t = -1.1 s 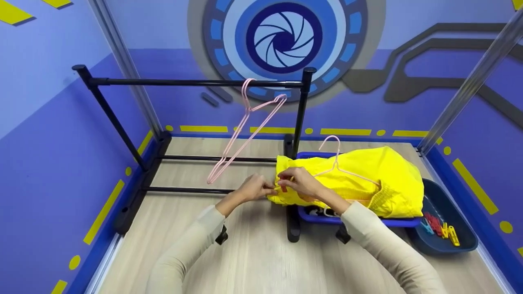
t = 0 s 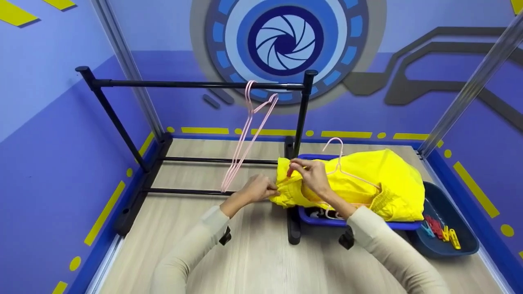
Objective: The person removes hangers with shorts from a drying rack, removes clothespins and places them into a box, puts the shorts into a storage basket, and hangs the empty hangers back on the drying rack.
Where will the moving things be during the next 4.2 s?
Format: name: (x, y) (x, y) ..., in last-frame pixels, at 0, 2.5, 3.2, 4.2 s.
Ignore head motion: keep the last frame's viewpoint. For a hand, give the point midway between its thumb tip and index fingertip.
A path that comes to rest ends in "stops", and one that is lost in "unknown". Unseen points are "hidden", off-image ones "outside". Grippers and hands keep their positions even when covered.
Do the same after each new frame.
left hand: (281, 197) (281, 197) (315, 187) (308, 182)

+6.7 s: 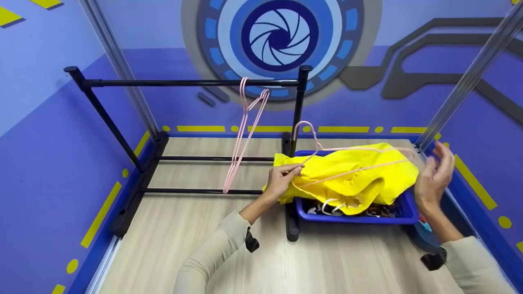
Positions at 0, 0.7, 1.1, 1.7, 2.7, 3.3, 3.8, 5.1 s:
pink hanger: (339, 162) (346, 173) (370, 178) (366, 182) (316, 146) (301, 146) (273, 125) (248, 136)
left hand: (304, 170) (305, 180) (299, 186) (294, 177) (182, 82) stops

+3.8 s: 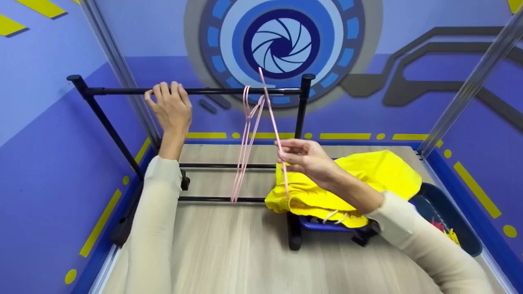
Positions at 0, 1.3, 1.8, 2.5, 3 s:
pink hanger: (275, 135) (250, 144) (236, 145) (238, 141) (238, 141)
pair of pink hangers: (248, 143) (246, 143) (232, 143) stops
left hand: (182, 91) (183, 91) (182, 91) (183, 92) (193, 102)
right hand: (281, 153) (253, 164) (239, 168) (261, 169) (341, 181)

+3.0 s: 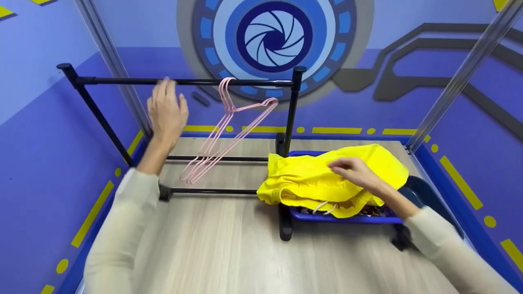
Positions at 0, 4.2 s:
yellow shorts: (333, 180) (353, 165)
left hand: (185, 93) (316, 150)
right hand: (330, 172) (393, 138)

